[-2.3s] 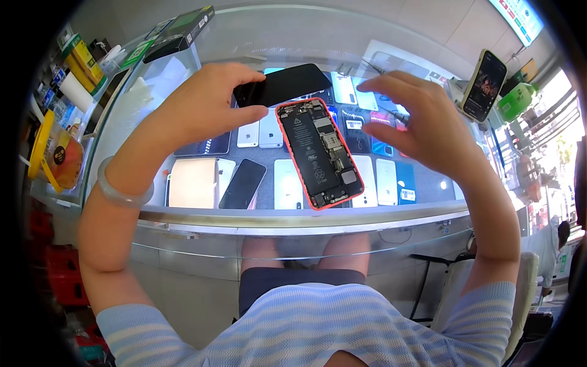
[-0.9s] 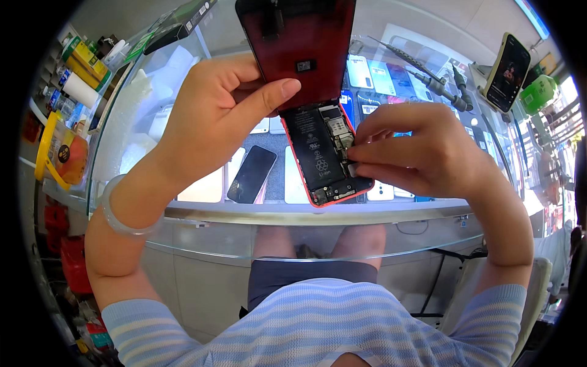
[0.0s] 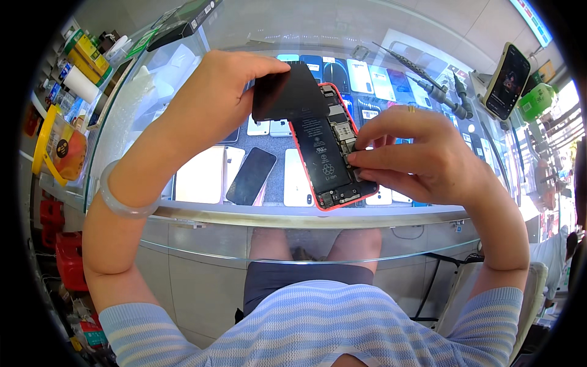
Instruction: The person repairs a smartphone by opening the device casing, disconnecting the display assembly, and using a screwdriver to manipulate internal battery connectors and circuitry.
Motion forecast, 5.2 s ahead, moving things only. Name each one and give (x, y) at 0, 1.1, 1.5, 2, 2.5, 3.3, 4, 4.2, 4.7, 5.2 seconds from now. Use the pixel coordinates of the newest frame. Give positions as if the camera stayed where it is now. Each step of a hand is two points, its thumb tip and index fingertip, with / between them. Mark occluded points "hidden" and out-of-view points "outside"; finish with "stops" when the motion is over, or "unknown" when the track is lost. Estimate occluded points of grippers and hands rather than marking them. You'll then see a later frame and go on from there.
phone display assembly with red backing: (288, 93) (312, 34) (330, 42) (339, 45) (351, 64) (342, 63) (340, 73) (341, 72) (353, 64) (375, 51)
open pink phone body with battery: (331, 150) (329, 149) (325, 154) (332, 153) (337, 189) stops
left hand: (258, 89)/(282, 67) (303, 64)/(307, 69) (308, 75)/(304, 83) (313, 76)/(313, 79) (314, 101)/(322, 94) (301, 130)/(320, 99) (302, 123)/(327, 103) (302, 122)/(324, 104) (307, 122)/(327, 94) (307, 111)/(323, 74)
right hand: (371, 173)/(361, 161) (388, 167)/(394, 139) (358, 178)/(355, 155) (370, 108)/(370, 106) (374, 172)/(374, 166) (365, 107)/(360, 83) (367, 112)/(361, 88) (367, 113)/(362, 93) (373, 109)/(368, 89) (391, 84)/(384, 66)

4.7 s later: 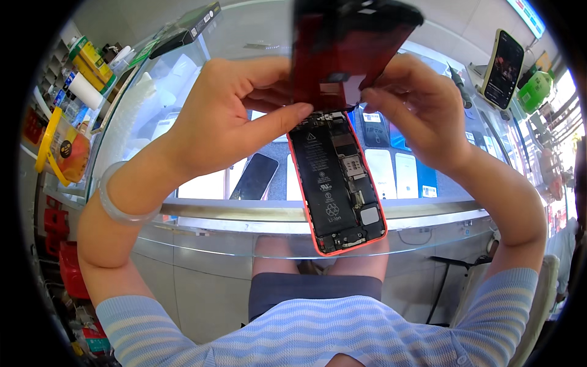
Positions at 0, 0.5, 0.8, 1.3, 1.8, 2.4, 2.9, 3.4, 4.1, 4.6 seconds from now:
phone display assembly with red backing: (343, 53) (364, 40) (354, 49) (323, 38) (341, 54) (330, 50) (336, 47) (355, 46) (362, 53) (358, 44)
left hand: (302, 112)/(320, 85) (301, 102)/(316, 67) (269, 46)/(285, 29) (291, 64)/outside (305, 103)/(314, 91) (303, 109)/(300, 100) (301, 106)/(295, 101) (300, 103)/(307, 93) (309, 108)/(310, 100) (311, 104)/(310, 97)
right hand: (367, 97)/(361, 77) (383, 71)/(375, 55) (379, 78)/(374, 39) (375, 86)/(371, 55) (353, 106)/(343, 87) (356, 122)/(351, 108) (356, 132)/(343, 112) (352, 134)/(343, 120) stops

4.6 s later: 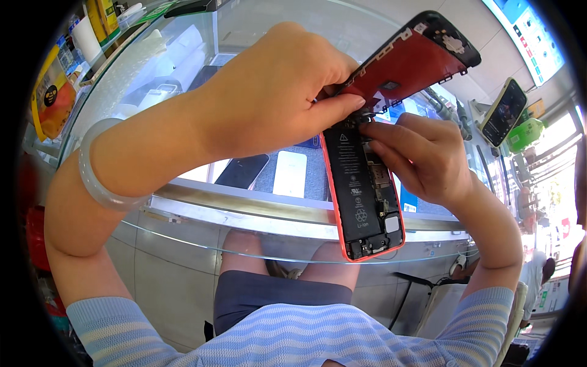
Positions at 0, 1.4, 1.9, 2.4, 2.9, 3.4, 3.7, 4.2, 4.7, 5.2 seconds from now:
phone display assembly with red backing: (408, 62) (396, 52) (390, 52) (405, 62) (411, 64) (412, 67) (412, 66) (411, 60) stops
right hand: (377, 146)/(371, 131) (377, 146)/(370, 133) (374, 132)/(377, 130) (376, 141)/(374, 131) (379, 141)/(376, 132) (374, 146)/(373, 132) (375, 144)/(372, 131) (371, 148)/(375, 142) (373, 144)/(370, 135) (374, 153)/(376, 150)

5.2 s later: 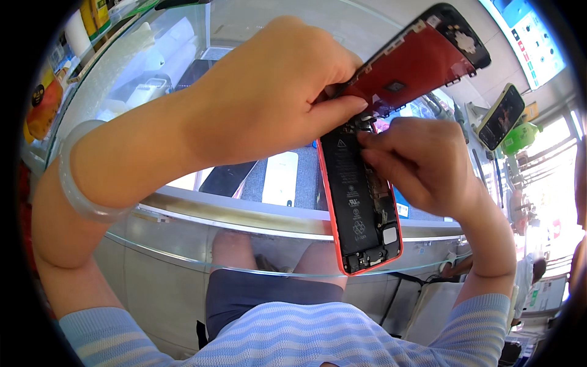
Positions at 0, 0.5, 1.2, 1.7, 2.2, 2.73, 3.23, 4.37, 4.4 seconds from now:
phone display assembly with red backing: (415, 62) (404, 61) (400, 62) (405, 62) (409, 66) (410, 67) (407, 68) (415, 76) (416, 75)
right hand: (373, 157)/(375, 155) (377, 149)/(376, 142) (373, 151)/(369, 144) (372, 150)/(370, 145) (371, 150)/(365, 142) (371, 149)/(367, 143) (371, 148)/(368, 140) (393, 158)/(376, 149) (393, 159)/(377, 150)

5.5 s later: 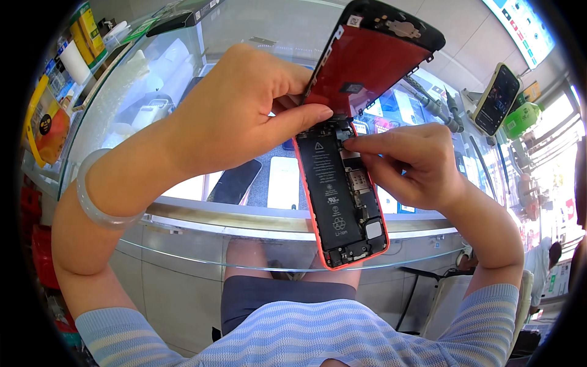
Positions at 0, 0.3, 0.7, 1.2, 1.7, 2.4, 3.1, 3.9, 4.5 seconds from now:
phone display assembly with red backing: (370, 61) (377, 64) (379, 66) (361, 62) (358, 62) (337, 56) (359, 60) (361, 57) (355, 58)
left hand: (319, 117)/(315, 110) (310, 117)/(314, 108) (317, 117)/(317, 110) (317, 117)/(313, 111) (318, 120)/(316, 109) (315, 112)/(320, 102) (319, 116)/(318, 105) (313, 110)/(327, 79) (290, 119)/(324, 125)
right hand: (369, 159)/(356, 150) (370, 158)/(356, 151) (374, 164)/(359, 155) (367, 152)/(353, 142) (358, 161)/(350, 155) (361, 150)/(359, 147) (364, 162)/(356, 150) (356, 159)/(356, 156) (356, 142)/(355, 138)

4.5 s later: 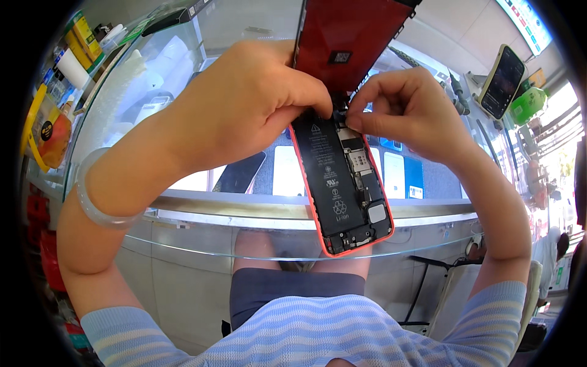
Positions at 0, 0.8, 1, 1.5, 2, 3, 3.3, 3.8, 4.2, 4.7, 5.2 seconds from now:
phone display assembly with red backing: (349, 39) (320, 52) (321, 53) (325, 54) (316, 52) (359, 56) (372, 57) (385, 84) (383, 76) (385, 81) (381, 73)
left hand: (285, 104)/(321, 108) (287, 101)/(323, 115) (292, 100)/(326, 115) (291, 101)/(328, 114) (287, 103)/(325, 114) (293, 109)/(342, 118) (292, 107)/(346, 118) (289, 119)/(346, 121) (290, 118)/(345, 127) (291, 116)/(349, 124) (287, 120)/(341, 120)
right hand: (356, 125)/(355, 121) (347, 121)/(348, 115) (349, 119)/(348, 113) (352, 119)/(348, 113) (350, 120)/(348, 117) (363, 124)/(354, 117) (369, 132)/(359, 125) (374, 138)/(364, 129) (367, 140)/(366, 131) (369, 139)/(359, 130) (366, 140)/(363, 132)

